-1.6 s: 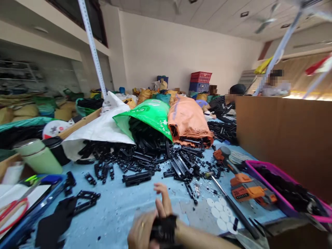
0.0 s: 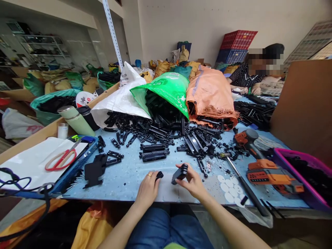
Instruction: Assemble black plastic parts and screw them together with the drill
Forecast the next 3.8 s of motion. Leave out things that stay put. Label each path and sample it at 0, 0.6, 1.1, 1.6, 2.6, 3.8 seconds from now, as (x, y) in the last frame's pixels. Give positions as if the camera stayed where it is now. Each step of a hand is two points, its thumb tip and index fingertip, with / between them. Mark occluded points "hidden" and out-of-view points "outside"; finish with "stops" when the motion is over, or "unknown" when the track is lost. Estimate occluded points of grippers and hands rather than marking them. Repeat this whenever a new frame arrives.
black plastic channel bar: (179, 174) (187, 180) (187, 178) (178, 171) (184, 180) (167, 183)
black plastic ball-end link: (159, 176) (163, 175) (173, 174) (170, 168) hidden hidden
black plastic base bracket: hidden hidden hidden hidden (266, 174) (209, 185)
left hand: (158, 178)/(160, 171) (164, 177)/(166, 168) (176, 173)/(176, 165) (171, 171)/(170, 161) (178, 161)/(178, 157) (186, 194)/(182, 182)
right hand: (179, 180)/(179, 167) (193, 189)/(188, 174) (184, 175)/(178, 163) (179, 174)/(176, 160) (194, 165)/(194, 160) (194, 191)/(196, 189)

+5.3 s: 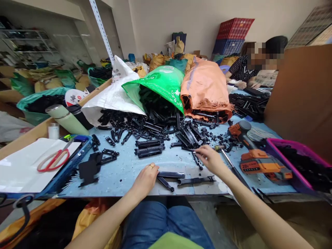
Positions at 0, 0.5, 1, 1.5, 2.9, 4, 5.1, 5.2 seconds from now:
black plastic channel bar: (170, 175) (169, 176) (171, 177) (169, 177) (146, 155) stops
black plastic base bracket: (196, 181) (196, 181) (196, 181) (181, 181) (146, 158) stops
black plastic channel bar: hidden hidden hidden hidden (156, 128) (175, 164) (173, 174) (171, 175)
black plastic ball-end link: hidden hidden hidden hidden (111, 156) (163, 168) hidden hidden
left hand: (157, 172)/(160, 171) (158, 176)/(160, 174) (160, 176)/(162, 171) (182, 188)/(181, 173) (107, 152)/(112, 151) (165, 170)/(168, 161) (176, 181)/(182, 176) (173, 178)/(178, 171)
right hand: (198, 157)/(195, 154) (185, 175)/(184, 178) (185, 173)/(183, 176) (188, 188)/(183, 175) (162, 128)/(158, 133) (173, 170)/(167, 158) (205, 124)/(206, 121) (209, 122)/(208, 117)

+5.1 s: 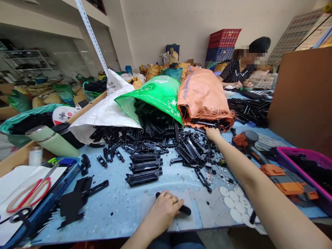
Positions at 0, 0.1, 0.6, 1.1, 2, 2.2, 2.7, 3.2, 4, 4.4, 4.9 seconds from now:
black plastic channel bar: (174, 203) (173, 205) (163, 205) (163, 207) (175, 203) (175, 203) (175, 203) (175, 203) (175, 203) (174, 203) (176, 205)
black plastic base bracket: (206, 124) (208, 126) (203, 212) (197, 225) (202, 217) (204, 217) (204, 218) (204, 218) (206, 215) (203, 214) (193, 212)
left hand: (179, 213)/(186, 205) (176, 209)/(181, 199) (175, 207)/(178, 198) (177, 206)/(180, 197) (175, 160)/(177, 157) (180, 155)/(179, 154) (183, 158)/(181, 157) (160, 181)/(160, 179) (159, 201)/(161, 203) (191, 224)/(185, 199) (191, 220)/(186, 201)
right hand: (206, 134)/(207, 130) (210, 132)/(209, 127) (206, 211)/(197, 203) (191, 222)/(194, 212) (198, 217)/(199, 208) (198, 220)/(199, 211) (216, 161)/(214, 160) (196, 197)/(193, 195) (196, 213)/(188, 200) (196, 218)/(190, 201) (198, 218)/(190, 201)

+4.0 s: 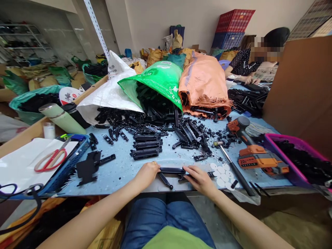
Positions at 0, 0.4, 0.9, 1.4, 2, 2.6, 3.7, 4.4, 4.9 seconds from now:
black plastic channel bar: (172, 171) (171, 171) (172, 173) (177, 201) (147, 159) stops
black plastic base bracket: (196, 176) (193, 176) (186, 177) (190, 207) (147, 163) stops
black plastic channel bar: hidden hidden hidden hidden (178, 131) (194, 148) (170, 163) (162, 174) (161, 178)
black plastic ball-end link: hidden hidden hidden hidden hidden (167, 146) (164, 160) hidden hidden
black plastic base bracket: hidden hidden hidden hidden hidden hidden hidden (191, 127) (183, 181)
left hand: (159, 168)/(160, 171) (183, 185)/(180, 168) (184, 183)/(180, 170) (173, 187)/(172, 191) (148, 165)/(152, 156) (171, 146)/(168, 145) (163, 163)/(164, 154) (169, 175)/(172, 167) (182, 189)/(177, 171)
right hand: (188, 177)/(183, 168) (188, 181)/(185, 169) (189, 181)/(184, 170) (195, 199)/(194, 194) (176, 134)/(179, 131) (189, 145)/(187, 141) (171, 170)/(169, 153) (192, 131)/(194, 126) (188, 185)/(192, 181)

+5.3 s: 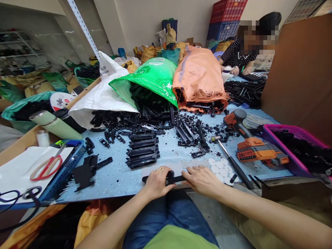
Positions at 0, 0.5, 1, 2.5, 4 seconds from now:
black plastic channel bar: (157, 177) (157, 177) (165, 176) (172, 172) (170, 173)
black plastic base bracket: (179, 178) (178, 176) (192, 179) stops
left hand: (175, 185)/(172, 173) (174, 184)/(173, 171) (183, 190)/(181, 178) (181, 128)/(181, 126) (155, 165)/(155, 163)
right hand: (184, 182)/(186, 177) (183, 179)/(185, 173) (197, 171)/(194, 169) (210, 125)/(210, 126) (190, 167)/(188, 166)

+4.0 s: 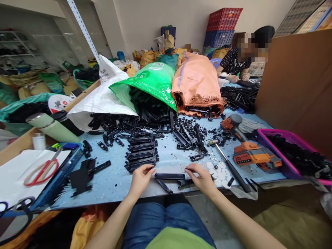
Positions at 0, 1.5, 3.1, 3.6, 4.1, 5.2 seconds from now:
orange cordless drill: (239, 135) (239, 135) (218, 125) (140, 126) (134, 133) (129, 147)
black plastic channel bar: (170, 176) (177, 212) (145, 182) (145, 182) (145, 182) hidden
black plastic base bracket: (188, 183) (196, 215) (147, 184) (147, 184) (147, 184) hidden
left hand: (155, 169)/(155, 166) (161, 216)/(173, 214) (160, 155)/(154, 144) (161, 157)/(154, 144) (160, 156)/(154, 144) (157, 173)/(149, 156)
right hand: (190, 171)/(187, 170) (194, 208)/(186, 209) (205, 126)/(208, 129) (140, 135)/(144, 133) (138, 142)/(140, 139) (133, 154)/(136, 152)

